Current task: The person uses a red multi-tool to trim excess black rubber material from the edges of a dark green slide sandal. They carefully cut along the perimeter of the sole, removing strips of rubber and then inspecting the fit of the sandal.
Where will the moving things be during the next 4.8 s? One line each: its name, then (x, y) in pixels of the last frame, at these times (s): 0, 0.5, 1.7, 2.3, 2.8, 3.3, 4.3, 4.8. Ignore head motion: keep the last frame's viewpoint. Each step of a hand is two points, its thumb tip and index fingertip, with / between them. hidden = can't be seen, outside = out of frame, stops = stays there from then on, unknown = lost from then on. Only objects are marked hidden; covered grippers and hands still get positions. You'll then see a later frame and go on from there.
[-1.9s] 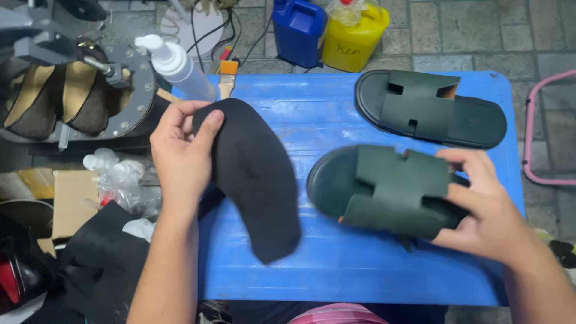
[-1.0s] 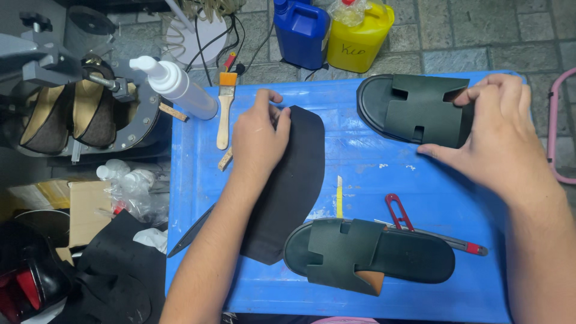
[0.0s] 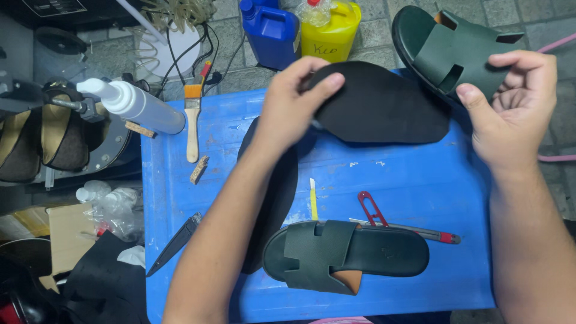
dark green slide sandal: (461, 59) (440, 102) stops
black rubber sole sheet: (277, 193) (277, 193) (325, 132) (349, 165) (318, 171) (330, 158) (364, 146) (358, 141)
black rubber sole sheet: (378, 104) (279, 182) (258, 43) (346, 151) (323, 159) (331, 145) (362, 135) (364, 131)
left hand: (340, 79)/(335, 75) (286, 88)/(267, 88) (243, 29)/(251, 11) (291, 136)/(314, 121) (269, 103)/(277, 101) (331, 173)/(332, 136) (364, 165)/(319, 101) (360, 175)/(340, 109)
right hand: (465, 93)/(499, 68) (370, 133)/(376, 100) (347, 113)/(349, 74) (345, 152)/(374, 100) (376, 172)/(375, 159) (357, 161)/(373, 120) (378, 163)/(347, 145) (381, 157)/(360, 138)

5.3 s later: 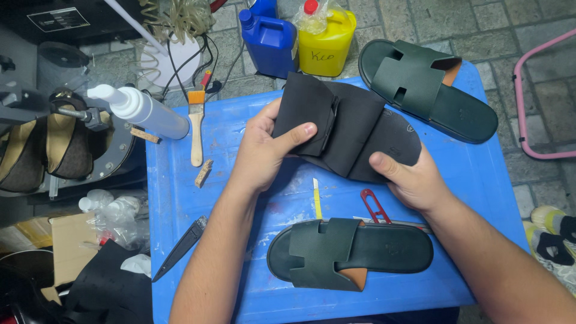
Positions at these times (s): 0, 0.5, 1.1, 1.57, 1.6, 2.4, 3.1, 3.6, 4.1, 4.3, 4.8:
black rubber sole sheet: (347, 129) (348, 166) (341, 176) (362, 185) (362, 177) (372, 125) (331, 166) (325, 169) (316, 165) (308, 153) (311, 148)
black rubber sole sheet: (351, 131) (345, 160) (340, 167) (362, 177) (362, 172) (377, 131) (336, 172) (335, 180) (313, 177) (305, 179) (322, 177)
left hand: (313, 130)/(311, 99) (314, 145)/(309, 90) (333, 143)/(326, 97) (344, 159)/(341, 110) (343, 163)/(340, 109) (287, 151)/(276, 158) (286, 152)/(277, 118) (286, 143)/(287, 134) (305, 148)/(302, 124) (294, 137)/(291, 125) (298, 140)/(294, 131)
right hand: (374, 158)/(366, 121) (394, 151)/(363, 132) (372, 157)/(362, 122) (376, 135)/(379, 104) (381, 131)/(384, 102) (429, 132)/(437, 105) (344, 152)/(349, 116) (313, 135)/(310, 131) (316, 135)/(317, 127) (315, 169)/(303, 121) (319, 147)/(314, 127)

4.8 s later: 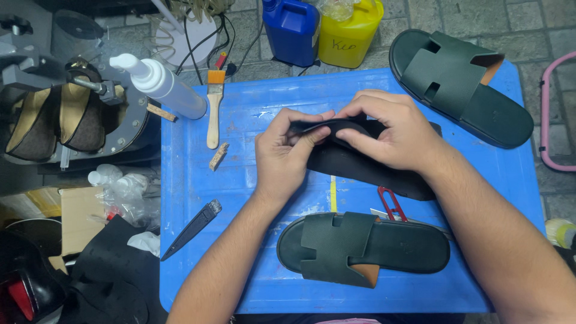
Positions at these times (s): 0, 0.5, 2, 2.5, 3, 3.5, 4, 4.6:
dark green slide sandal: (362, 248) (362, 248) (362, 248) (362, 248) (362, 248) (362, 241) (296, 141) (298, 148)
black rubber sole sheet: (347, 135) (355, 124) (71, 307) (156, 267) (106, 309) stops
black rubber sole sheet: (356, 167) (340, 159) (71, 307) (156, 267) (106, 309) stops
red slotted cutting tool: (392, 204) (392, 204) (392, 204) (392, 204) (392, 204) (392, 204) (388, 205) (419, 210)
small yellow knife: (333, 193) (333, 193) (333, 193) (333, 193) (333, 193) (333, 193) (333, 193) (348, 185)
left hand: (321, 129)/(319, 118) (289, 115)/(285, 93) (53, 307)/(23, 273) (124, 255)/(101, 247) (205, 254)/(190, 238) (326, 280)/(337, 208) (301, 177)/(278, 128) (344, 198)/(343, 176)
right hand: (343, 137)/(341, 116) (350, 182)/(354, 81) (346, 215)/(324, 157) (394, 187)/(384, 161) (453, 225)/(441, 210) (455, 214)/(438, 200) (413, 237)/(393, 213) (434, 221)/(436, 198)

